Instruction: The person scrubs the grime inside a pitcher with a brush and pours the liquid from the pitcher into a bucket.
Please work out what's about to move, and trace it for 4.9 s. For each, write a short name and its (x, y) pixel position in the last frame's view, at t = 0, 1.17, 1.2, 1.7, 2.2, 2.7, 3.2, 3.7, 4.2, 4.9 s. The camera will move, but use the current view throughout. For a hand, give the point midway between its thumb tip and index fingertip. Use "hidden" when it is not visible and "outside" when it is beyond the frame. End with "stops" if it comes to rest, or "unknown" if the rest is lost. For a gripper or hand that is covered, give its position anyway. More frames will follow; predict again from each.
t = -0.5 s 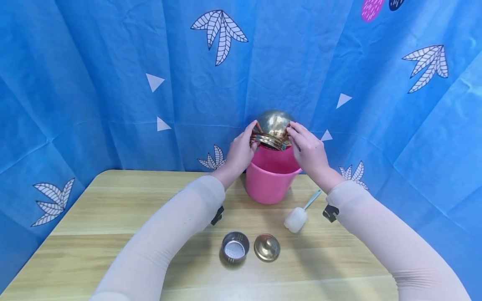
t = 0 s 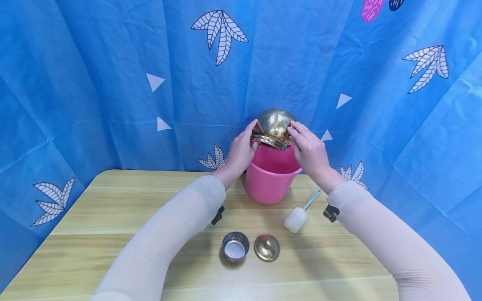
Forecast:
gold metal teapot: (274, 129) (276, 126) (276, 126) (276, 124) (277, 122) (279, 120) (280, 119) stops
left hand: (254, 130) (254, 128) (254, 128) (253, 128) (254, 127) (255, 125) (255, 124) stops

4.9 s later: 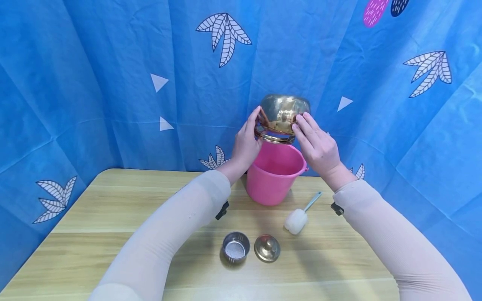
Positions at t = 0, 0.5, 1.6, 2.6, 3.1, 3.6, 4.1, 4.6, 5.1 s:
gold metal teapot: (283, 117) (283, 118) (283, 120) (280, 126) (279, 131) (277, 137) (276, 136) (271, 138) (264, 140)
left hand: (257, 122) (257, 122) (258, 124) (256, 130) (255, 133) (256, 137) (255, 138) (251, 139) (244, 142)
right hand: (292, 127) (292, 128) (292, 130) (291, 135) (290, 139) (290, 143) (289, 143) (285, 145) (279, 147)

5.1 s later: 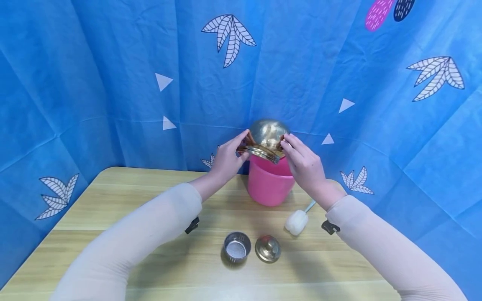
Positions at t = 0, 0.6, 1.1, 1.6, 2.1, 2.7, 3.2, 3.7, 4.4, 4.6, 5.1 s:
gold metal teapot: (266, 140) (255, 145) (246, 151) (238, 158) (231, 165) (222, 175) (215, 183) (208, 192) (199, 200) (197, 203) (192, 206)
left hand: (246, 141) (235, 148) (228, 152) (220, 159) (214, 165) (205, 172) (198, 180) (191, 188) (182, 194) (180, 196) (176, 202)
right hand: (280, 146) (269, 151) (261, 155) (252, 161) (245, 166) (236, 172) (230, 178) (222, 184) (214, 190) (211, 192) (207, 196)

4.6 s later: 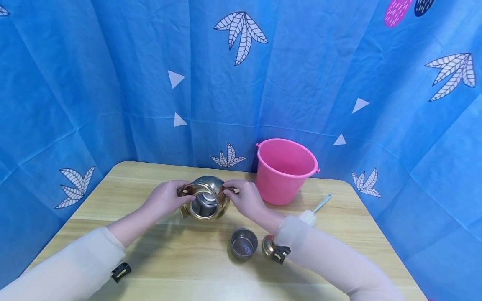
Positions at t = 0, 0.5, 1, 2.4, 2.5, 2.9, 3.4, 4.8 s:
gold metal teapot: (206, 198) (201, 202) (198, 204) (193, 208) stops
left hand: (190, 191) (186, 197) (185, 200) (176, 202) (177, 202) (178, 200) stops
right hand: (220, 189) (216, 192) (213, 194) (209, 199) stops

